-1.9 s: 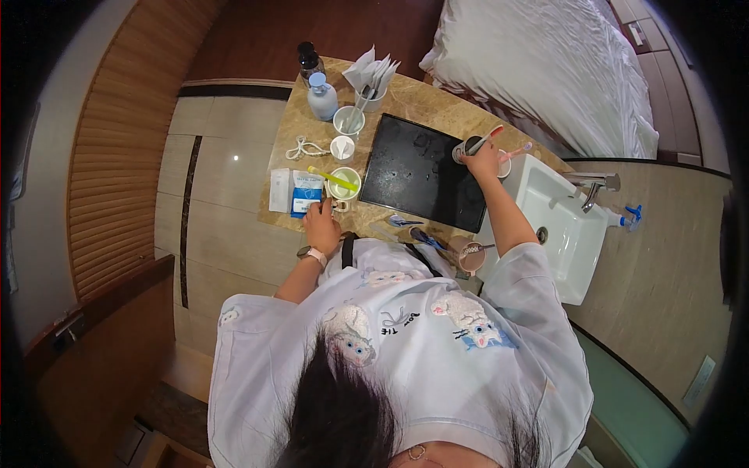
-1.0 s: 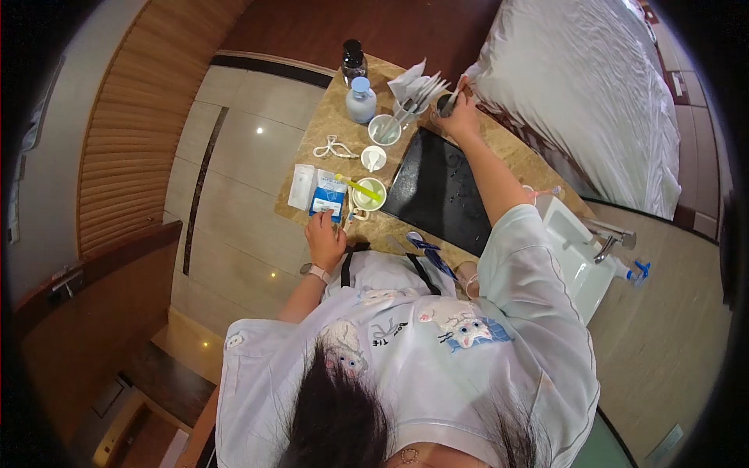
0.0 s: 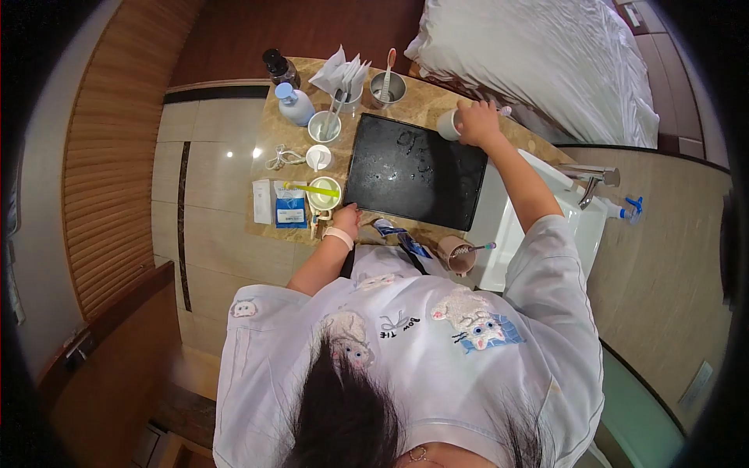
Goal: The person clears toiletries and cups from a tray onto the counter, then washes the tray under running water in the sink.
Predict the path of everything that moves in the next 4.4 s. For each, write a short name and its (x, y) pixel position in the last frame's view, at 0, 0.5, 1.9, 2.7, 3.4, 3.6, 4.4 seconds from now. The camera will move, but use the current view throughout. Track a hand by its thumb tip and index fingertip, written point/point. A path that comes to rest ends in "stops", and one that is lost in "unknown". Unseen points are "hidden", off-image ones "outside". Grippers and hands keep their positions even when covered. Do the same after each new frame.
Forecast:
white cup with pink toothbrush: (453, 124) (419, 104) (429, 106) stops
black rectangular tray: (415, 171) (413, 170) (433, 189) (519, 313) (549, 282) (550, 277) (565, 275)
left hand: (355, 202)/(358, 205) (351, 202)/(356, 203) (348, 216)/(355, 217) (450, 339)/(455, 339) (519, 308)/(532, 288) (521, 307)/(533, 285) (523, 315)/(530, 289)
right hand: (465, 130)/(463, 107) (430, 109)/(427, 90) (474, 287)/(487, 285) (542, 372)/(541, 357) (567, 334)/(566, 322) (566, 328)/(559, 316) (509, 306)/(509, 300)

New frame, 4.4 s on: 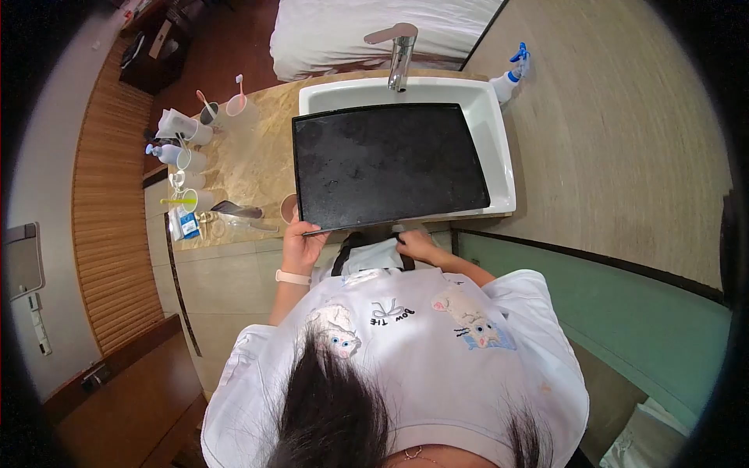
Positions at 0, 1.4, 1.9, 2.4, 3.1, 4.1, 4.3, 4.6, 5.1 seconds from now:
black rectangular tray: (390, 164) (380, 143) (391, 136) (395, 138) stops
chrome faucet lever: (390, 34) (397, 36) stops
left hand: (315, 227)/(314, 194) (327, 200)/(328, 168) (325, 190)/(328, 162) (324, 191)/(327, 165) (330, 186)/(333, 163) stops
right hand: (397, 248)/(402, 244) (351, 57)/(359, 56) (413, 50)/(410, 27) (420, 44)/(405, 27) (418, 38)/(405, 24) stops

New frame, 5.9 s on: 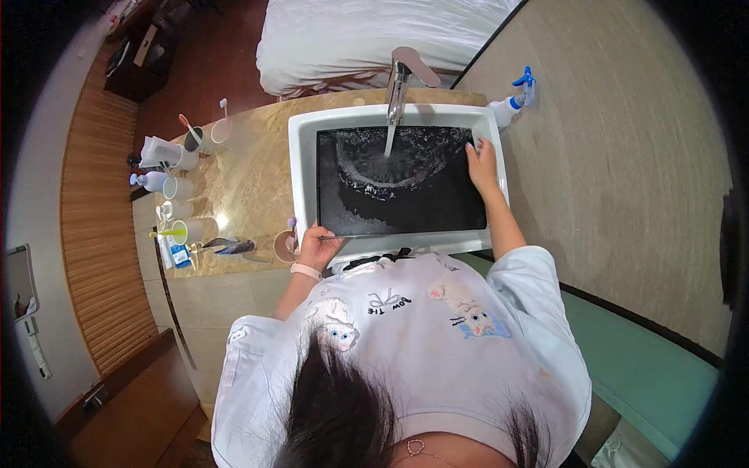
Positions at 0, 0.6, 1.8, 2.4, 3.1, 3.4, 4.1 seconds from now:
black rectangular tray: (399, 181) (418, 184) (400, 173) (407, 181) (407, 176) (411, 181) (413, 196)
left hand: (328, 233)/(333, 210) (334, 204)/(344, 201) (305, 198)/(326, 195) (314, 197)/(343, 203) (318, 188)/(344, 194) (313, 183)/(343, 185) (331, 200)/(337, 173)
right hand: (467, 144)/(478, 136) (499, 175)/(484, 176) (475, 162)/(465, 165) (489, 164)/(475, 164) (497, 159)/(481, 155) (503, 161)/(490, 156) (483, 186)/(481, 169)

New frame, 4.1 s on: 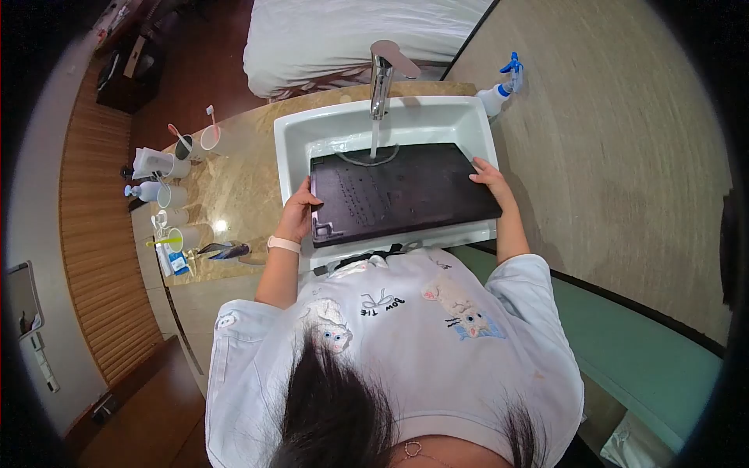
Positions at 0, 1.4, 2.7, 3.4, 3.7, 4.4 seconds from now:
black rectangular tray: (401, 191) (377, 177) (383, 183) (416, 170) (412, 171) (405, 167)
left hand: (317, 200)/(323, 172) (320, 171)/(310, 146) (318, 170)/(323, 175) (352, 176)/(353, 176) (345, 178)/(346, 177) (297, 159)/(329, 161)
right hand: (473, 177)/(471, 159) (442, 164)/(440, 153) (451, 154)/(447, 155) (489, 145)/(484, 145) (499, 142)/(486, 144) (514, 139)/(505, 155)

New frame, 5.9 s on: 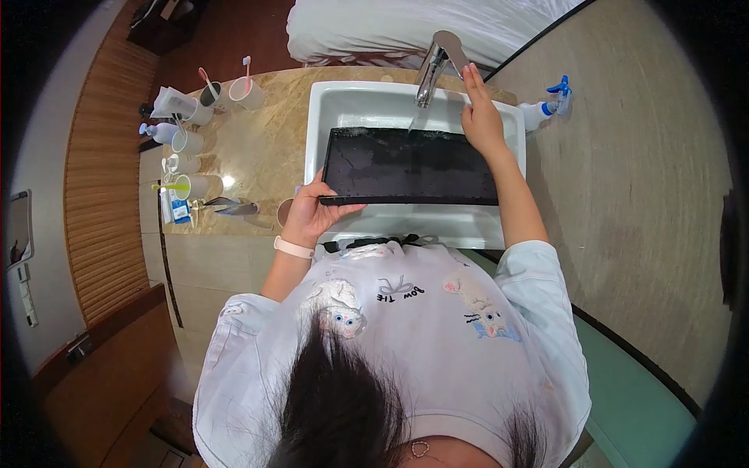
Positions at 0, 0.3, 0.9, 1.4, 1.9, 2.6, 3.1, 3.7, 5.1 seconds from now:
black rectangular tray: (410, 166) (419, 171) (424, 186) (422, 182) (458, 159) (473, 177) (453, 169) (352, 171) (211, 142)
left hand: (332, 190)/(348, 162) (334, 191)/(351, 160) (331, 187)/(358, 182) (333, 127)/(336, 123) (498, 145)/(446, 74) (506, 168)/(463, 88) (450, 141)/(408, 96) (283, 184)/(294, 172) (167, 185)/(169, 183)
right hand: (471, 105)/(466, 67) (466, 114)/(472, 74) (512, 190)/(503, 182) (485, 210)/(471, 202) (492, 214)/(476, 217) (506, 240)/(494, 240) (497, 239)/(488, 224) (464, 212)/(463, 188) (418, 204)/(401, 201)

